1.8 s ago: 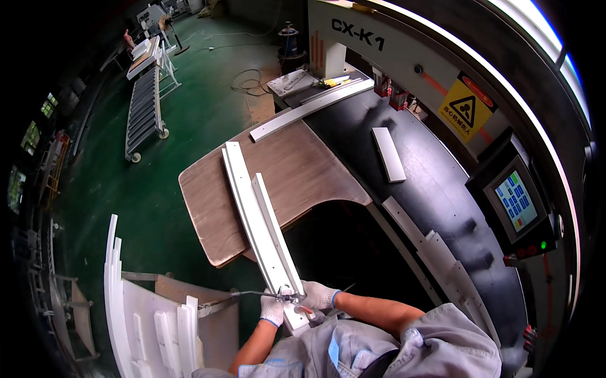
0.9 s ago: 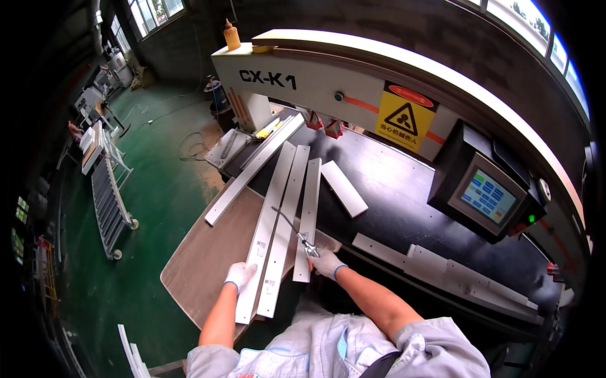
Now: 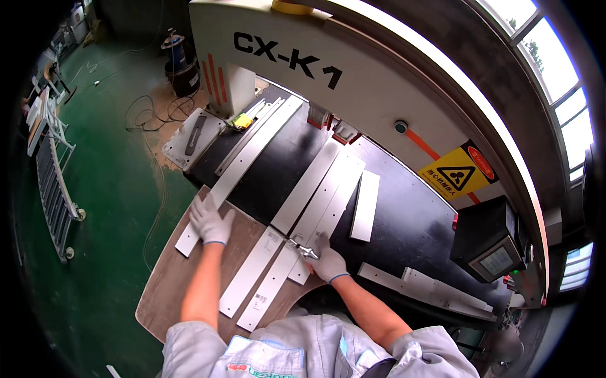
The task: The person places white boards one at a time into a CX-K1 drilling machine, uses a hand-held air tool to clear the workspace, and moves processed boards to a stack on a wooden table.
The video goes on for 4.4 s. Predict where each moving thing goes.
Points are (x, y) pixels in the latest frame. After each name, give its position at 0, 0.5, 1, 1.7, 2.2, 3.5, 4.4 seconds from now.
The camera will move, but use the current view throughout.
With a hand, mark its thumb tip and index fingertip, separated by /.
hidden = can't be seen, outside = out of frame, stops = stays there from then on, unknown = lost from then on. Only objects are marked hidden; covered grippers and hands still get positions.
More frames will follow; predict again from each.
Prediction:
air blow gun: (303, 249) (294, 230) (284, 252) (295, 210) (287, 207) (315, 162) (312, 149)
plain white block: (365, 205) (365, 205) (365, 205) (365, 205) (365, 205) (321, 152) (322, 137)
long white board: (237, 170) (213, 212) (210, 204) stops
long white board: (282, 221) (282, 221) (268, 210) (277, 184) (280, 182) (281, 181) (270, 183)
long white board: (298, 234) (298, 234) (280, 213) (291, 188) (299, 189) (299, 188) (288, 188)
medium white board: (328, 219) (320, 201) (321, 202) (319, 187) (313, 186) (307, 195) (307, 188)
left hand: (232, 212)/(213, 196) (214, 286)/(198, 265) (242, 326)/(252, 297) (237, 287)/(249, 262) (234, 280)/(242, 254) (294, 231)/(278, 193) (299, 232)/(280, 193)
right hand: (311, 259)/(328, 233) (304, 244)/(315, 216) (301, 268)/(323, 229) (303, 224)/(327, 201) (297, 222)/(320, 200) (329, 175)/(332, 167) (327, 163)/(330, 161)

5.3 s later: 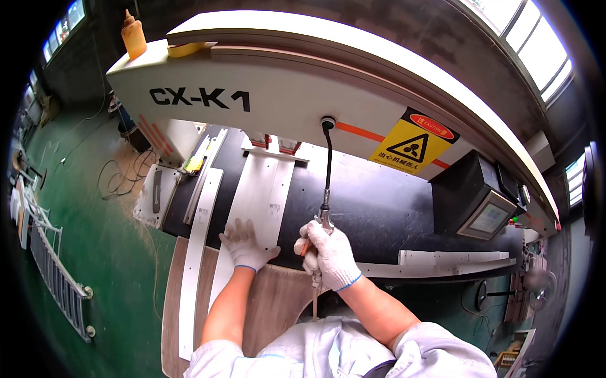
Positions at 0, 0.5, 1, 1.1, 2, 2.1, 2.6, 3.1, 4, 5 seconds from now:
air blow gun: (325, 219) (339, 281) (384, 299) (374, 324) (288, 358) (267, 369) (239, 363) stops
long white board: (238, 213) (235, 220) (228, 250) stops
long white board: (256, 213) (253, 221) (245, 248) stops
left hand: (279, 251)/(249, 221) (278, 250)/(248, 221) (248, 318)/(217, 311) (258, 336)/(230, 333) (296, 372)/(270, 369) outside outside outside outside outside
right hand: (314, 225)/(308, 235) (349, 293)/(358, 296) (392, 314)/(401, 311) (387, 330)/(394, 327) (297, 360)/(303, 353) (276, 368)/(286, 365) (246, 364)/(258, 361) stops

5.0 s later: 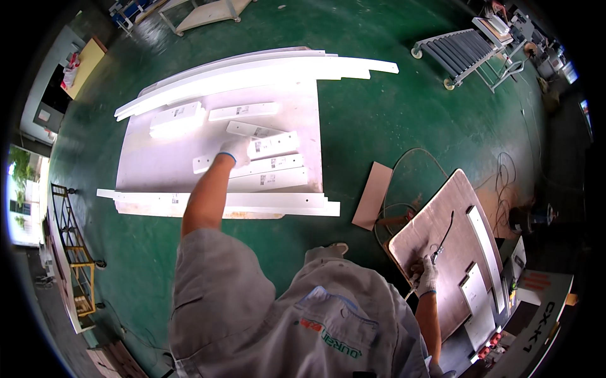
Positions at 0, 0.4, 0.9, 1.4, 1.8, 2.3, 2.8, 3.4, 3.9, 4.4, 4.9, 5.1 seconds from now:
air blow gun: (437, 253) (437, 253) (396, 290) (399, 284) (408, 289) (400, 297) (399, 279) (411, 297) (410, 310) (435, 307) (430, 293) (446, 265)
bunch of short white boards: (248, 153) (254, 159) (267, 153) (276, 174) (291, 149) (278, 168) (278, 165) (274, 146) (293, 145) (436, 237) stops
short white board: (266, 180) (266, 180) (266, 180) hidden hidden hidden hidden hidden hidden hidden (293, 163) (285, 164)
left hand: (246, 156)/(248, 145) (253, 164)/(253, 152) (261, 167)/(261, 151) (273, 186)/(272, 169) (280, 164)/(280, 148) (276, 177)/(276, 160) (275, 174)/(274, 152) (277, 163)/(281, 144) (294, 157)/(298, 144) (428, 255)/(448, 244) (303, 165)/(301, 149) (278, 179)/(278, 158)
right hand: (430, 254)/(420, 261) (429, 257)/(420, 264) (389, 299)/(393, 302) (390, 292)/(390, 298) (395, 294)/(393, 300) (389, 300)/(387, 306) (386, 286)/(387, 289) (398, 299)/(393, 303) (396, 308)/(390, 313) (422, 302)/(416, 306) (415, 300)/(425, 299) (437, 277)/(454, 270)

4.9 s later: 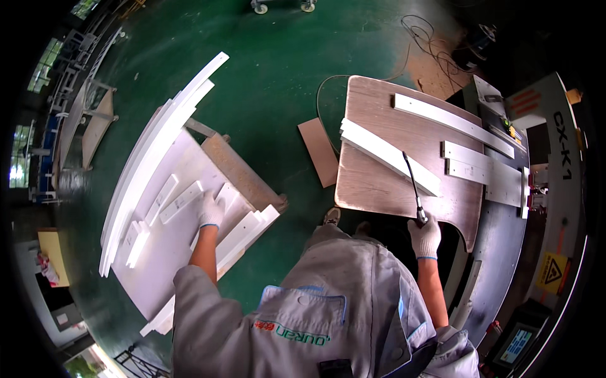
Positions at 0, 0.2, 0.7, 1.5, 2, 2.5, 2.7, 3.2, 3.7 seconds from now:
air blow gun: (420, 210) (415, 173) (426, 172) (498, 233) stops
plain white block: (525, 193) (525, 193) (525, 193) (525, 193) (519, 222) (504, 256) stops
long white board: (486, 163) (486, 163) (486, 163) (496, 162) (496, 160) (495, 149) (491, 145) (492, 152) (472, 136)
long white board: (485, 175) (485, 175) (485, 175) (492, 174) (490, 172) (487, 160) (483, 158) (483, 160) (464, 145)
medium white board: (504, 197) (504, 197) (504, 197) (504, 197) (504, 197) (504, 197) (505, 204) (488, 174) (486, 152)
bunch of short white boards: (389, 157) (391, 155) (402, 151) (432, 161) stops
short white board: (222, 205) (221, 209) (362, 173) (402, 181) stops
left hand: (232, 198)/(222, 188) (228, 222)/(215, 207) (364, 182)/(371, 174) (455, 182)/(466, 150) (455, 175)/(467, 146) (448, 158)/(461, 129) (441, 154)/(457, 124) (439, 167)/(452, 129) (444, 129)/(433, 131)
right hand: (415, 222)/(425, 214) (420, 187)/(430, 168) (425, 186)/(431, 183) (515, 218)/(525, 223) (504, 238)/(510, 243) (495, 189)/(503, 200) (492, 196)/(501, 208) (476, 161)/(471, 162) (473, 143)/(471, 148)

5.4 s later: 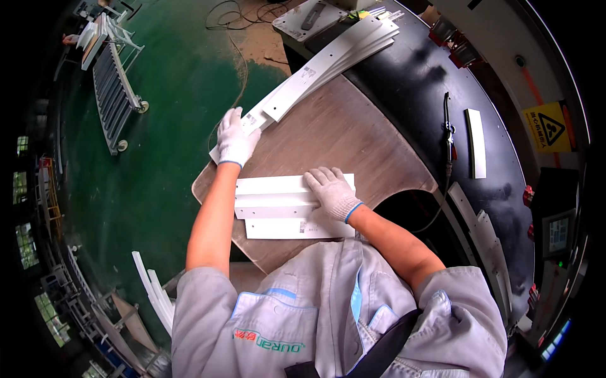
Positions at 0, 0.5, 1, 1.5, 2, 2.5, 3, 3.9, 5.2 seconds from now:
plain white block: (476, 143) (476, 143) (476, 143) (476, 143) (476, 143) (476, 143) (476, 143) (476, 137) (438, 51)
long white board: (303, 87) (292, 95) hidden hidden hidden hidden hidden hidden hidden
bunch of short white boards: (294, 197) (307, 202) (389, 177) (416, 159) (406, 144) (414, 117) (437, 71) (435, 75) (424, 72)
short white board: (298, 229) (298, 229) (355, 181) (361, 152) (372, 127) (388, 95) (417, 50) (418, 51) (407, 51)
left hand: (258, 133)/(241, 110) (308, 232)/(304, 242) (366, 209)/(348, 180) (374, 190)/(360, 163) (367, 173)/(356, 148) (370, 175)/(379, 140) (400, 95)/(415, 72) (413, 109)/(420, 79) (415, 111)/(421, 81)
right hand: (318, 213)/(310, 176) (343, 229)/(350, 204) (376, 203)/(391, 203) (403, 188)/(412, 189) (408, 178)/(412, 167) (399, 176)/(413, 150) (417, 107)/(435, 90) (471, 164)/(482, 157) (456, 74)/(463, 68)

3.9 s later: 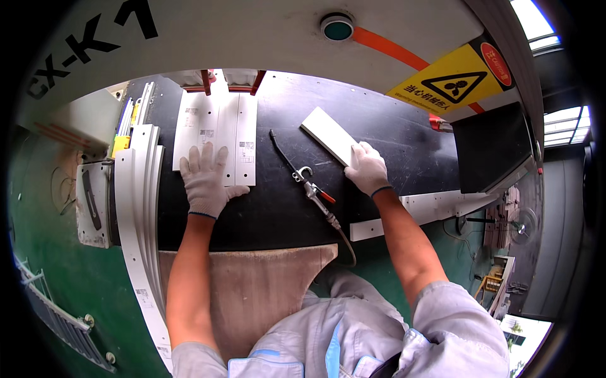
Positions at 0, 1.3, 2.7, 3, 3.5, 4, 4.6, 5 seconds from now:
air blow gun: (309, 186) hidden (305, 228) (334, 266) (335, 287) (340, 288) (333, 291) (332, 291)
plain white block: (333, 138) (213, 95) stops
bunch of short white boards: (230, 137) (220, 147) (217, 135) stops
short white board: (189, 130) (181, 145) (180, 141) stops
left hand: (245, 190)/(222, 150) (249, 190)/(225, 150) (239, 145)/(213, 143) (232, 143)/(206, 143) (230, 139)/(204, 139) (227, 140)/(201, 140) (232, 139)/(202, 141) (235, 139)/(202, 141)
right hand: (351, 169)/(357, 147) (243, 137)/(245, 114) (308, 241)/(306, 242) (338, 279)/(340, 275) (333, 297)/(342, 292) (337, 299)/(344, 295) (331, 301)/(339, 297) (330, 301)/(337, 297)

